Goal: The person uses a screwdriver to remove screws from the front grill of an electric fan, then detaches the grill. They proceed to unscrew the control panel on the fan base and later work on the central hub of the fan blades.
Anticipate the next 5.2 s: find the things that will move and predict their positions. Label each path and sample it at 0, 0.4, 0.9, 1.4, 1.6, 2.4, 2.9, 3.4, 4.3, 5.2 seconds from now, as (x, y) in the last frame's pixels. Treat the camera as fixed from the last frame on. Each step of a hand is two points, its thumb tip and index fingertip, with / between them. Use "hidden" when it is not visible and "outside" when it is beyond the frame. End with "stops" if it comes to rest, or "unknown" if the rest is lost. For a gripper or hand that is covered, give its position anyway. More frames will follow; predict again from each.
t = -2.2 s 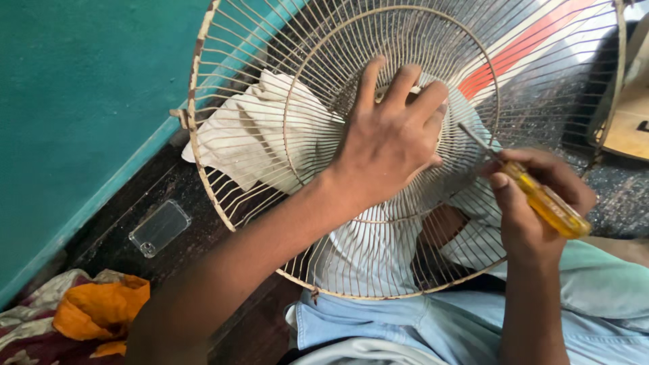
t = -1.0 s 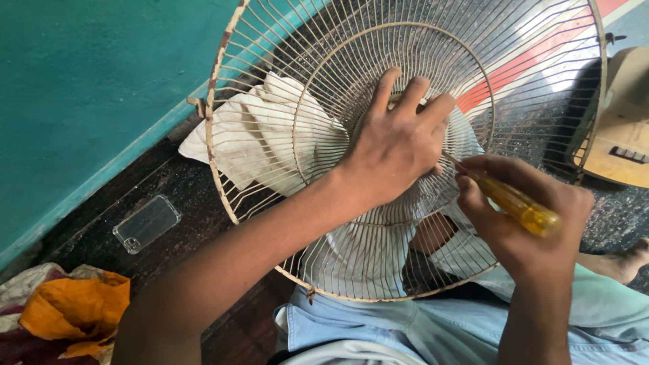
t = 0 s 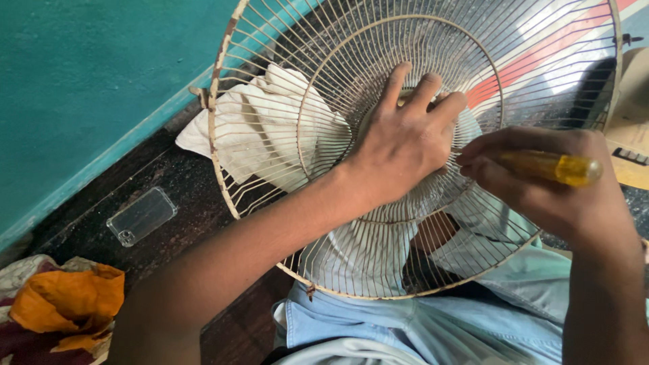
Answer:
yellow-handled screwdriver: (529, 165) (522, 149) (523, 193) (527, 189) (530, 187) (518, 183) (515, 184) (497, 161) (476, 163) (478, 163)
left hand: (434, 130)/(424, 136) (435, 131)/(428, 131) (440, 134)/(436, 125) (444, 140)/(439, 128) (441, 139)/(433, 135) (441, 134)/(438, 130) (434, 131)/(459, 130) (442, 172)/(444, 133) (436, 178)/(439, 111) (436, 180)/(436, 112)
right hand: (473, 168)/(469, 154) (472, 142)/(469, 139) (478, 184)/(470, 165) (485, 171)/(478, 162) (486, 170)/(478, 161) (464, 176)/(467, 159) (462, 175)/(466, 153) (519, 184)/(524, 165) (479, 193)/(497, 165) (523, 203)/(493, 168)

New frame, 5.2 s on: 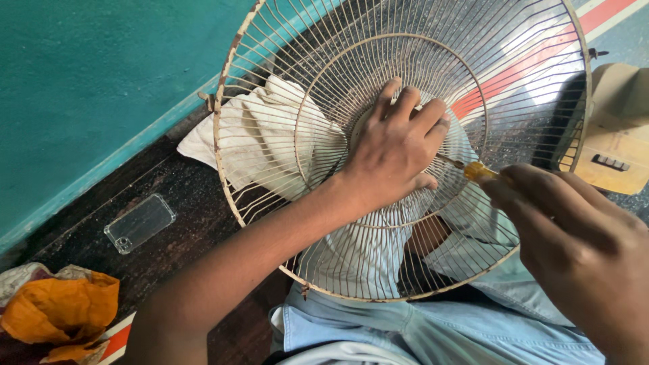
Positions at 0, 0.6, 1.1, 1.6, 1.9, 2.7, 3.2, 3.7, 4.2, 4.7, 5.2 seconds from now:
yellow-handled screwdriver: (477, 172) (461, 163) (476, 163) (480, 174) (480, 173) (470, 173) stops
right hand: (519, 211)/(491, 177) (478, 196)/(472, 171) (498, 192)/(480, 164) (509, 202)/(494, 177) (513, 202)/(498, 178) (502, 205)/(492, 182) (500, 202)/(488, 180) (495, 206)/(482, 181) (490, 201)/(481, 174) (492, 202)/(483, 175) (491, 207)/(486, 177)

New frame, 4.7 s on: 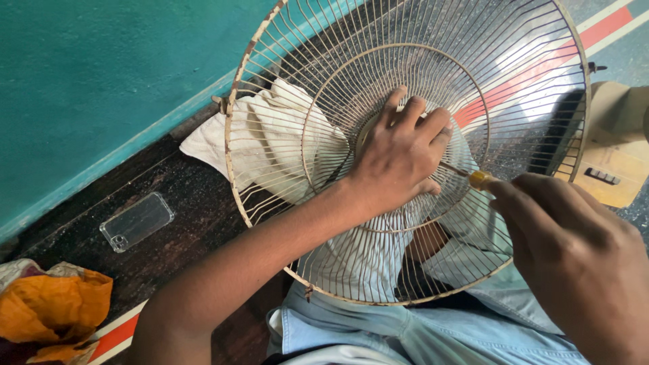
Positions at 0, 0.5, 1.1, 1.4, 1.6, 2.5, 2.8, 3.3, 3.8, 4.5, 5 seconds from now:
yellow-handled screwdriver: (478, 179) (477, 182) (473, 183) (467, 178) (472, 173) (471, 181) (470, 178) (485, 179) (476, 195) (472, 204) (470, 203)
right hand: (500, 212)/(494, 186) (499, 218)/(495, 188) (492, 224)/(485, 189) (480, 219)/(477, 187) (499, 218)/(483, 182) (495, 223)/(480, 185) (482, 212)/(479, 185) (503, 207)/(496, 184) (484, 232)/(483, 208) (472, 240)/(480, 220) (472, 242)/(479, 218)

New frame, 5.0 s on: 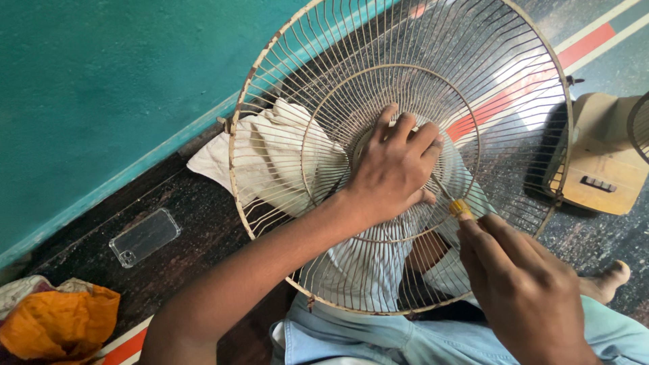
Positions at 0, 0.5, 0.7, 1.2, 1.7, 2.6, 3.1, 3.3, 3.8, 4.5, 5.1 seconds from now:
yellow-handled screwdriver: (458, 208) (460, 202) (463, 191) (458, 182) (461, 178) (446, 175) (461, 174) (456, 178) (454, 175) (452, 171) (470, 184)
right hand: (464, 246)/(469, 221) (466, 237)/(467, 218) (476, 226)/(473, 207) (469, 197)/(484, 205) (474, 190)/(489, 195) (468, 212)/(465, 189) (469, 176)/(481, 180) (467, 199)/(477, 189) (479, 189)/(461, 165) (466, 179)/(504, 190) (482, 206)/(484, 191)

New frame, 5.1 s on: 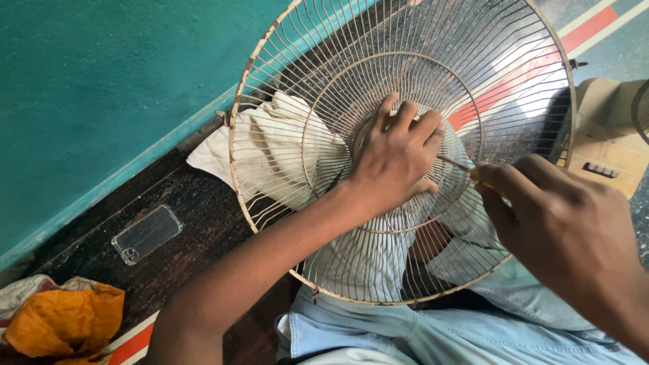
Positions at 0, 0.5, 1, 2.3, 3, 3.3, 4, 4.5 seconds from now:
round wire front fan grill: (393, 144) (392, 148) (390, 148) (390, 146) (390, 148) (388, 147) (391, 151) (376, 153)
yellow-handled screwdriver: (474, 174) (462, 202) (458, 197) (459, 170) (446, 168) (436, 161) (490, 193) (501, 276)
left hand: (433, 193)/(434, 135) (430, 194)/(434, 135) (429, 195)/(432, 134) (427, 188)/(427, 141) (428, 188)/(427, 141) (427, 192)/(428, 141) (433, 197)/(432, 134) (439, 313)/(418, 217)
right hand: (486, 196)/(487, 182) (466, 222)/(468, 197) (464, 224)/(461, 195) (476, 172)/(467, 171) (469, 172)/(482, 180) (462, 162)/(472, 164) (504, 185)/(500, 189) (487, 298)/(497, 244)

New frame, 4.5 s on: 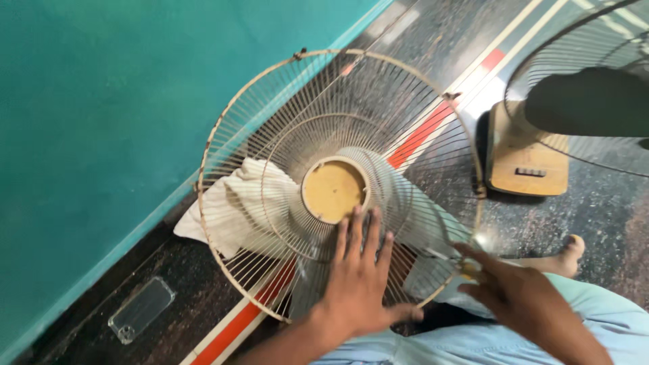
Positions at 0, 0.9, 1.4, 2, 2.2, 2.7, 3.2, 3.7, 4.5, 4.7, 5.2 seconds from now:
round wire front fan grill: (336, 189) outside hidden outside outside outside (638, 244) (503, 103) (529, 101) (535, 97) (535, 97)
yellow-handled screwdriver: (467, 270) outside outside outside outside stops
table fan with blades and tan base: (568, 112) (568, 112) (568, 112) (568, 112) (568, 112) (568, 112) (568, 112) (568, 112) (568, 112) outside (645, 143)
left hand: (419, 315)/(384, 234) (449, 294)/(433, 292) (537, 251)/(522, 241) (599, 204)/(579, 189) (587, 197)/(584, 183) (514, 241)/(511, 231) (378, 233)/(376, 230) (331, 124)/(333, 122) (581, 63)/outside (639, 17)/(619, 9) outside/(646, 12)
right hand: (464, 292)/(461, 242) (605, 306)/(621, 280) outside outside (616, 289)/(620, 289) (579, 284)/(582, 283) (553, 270)/(539, 255) (482, 177)/(476, 172) (490, 166)/(487, 160) (505, 167)/(511, 168) (511, 187)/(524, 186)

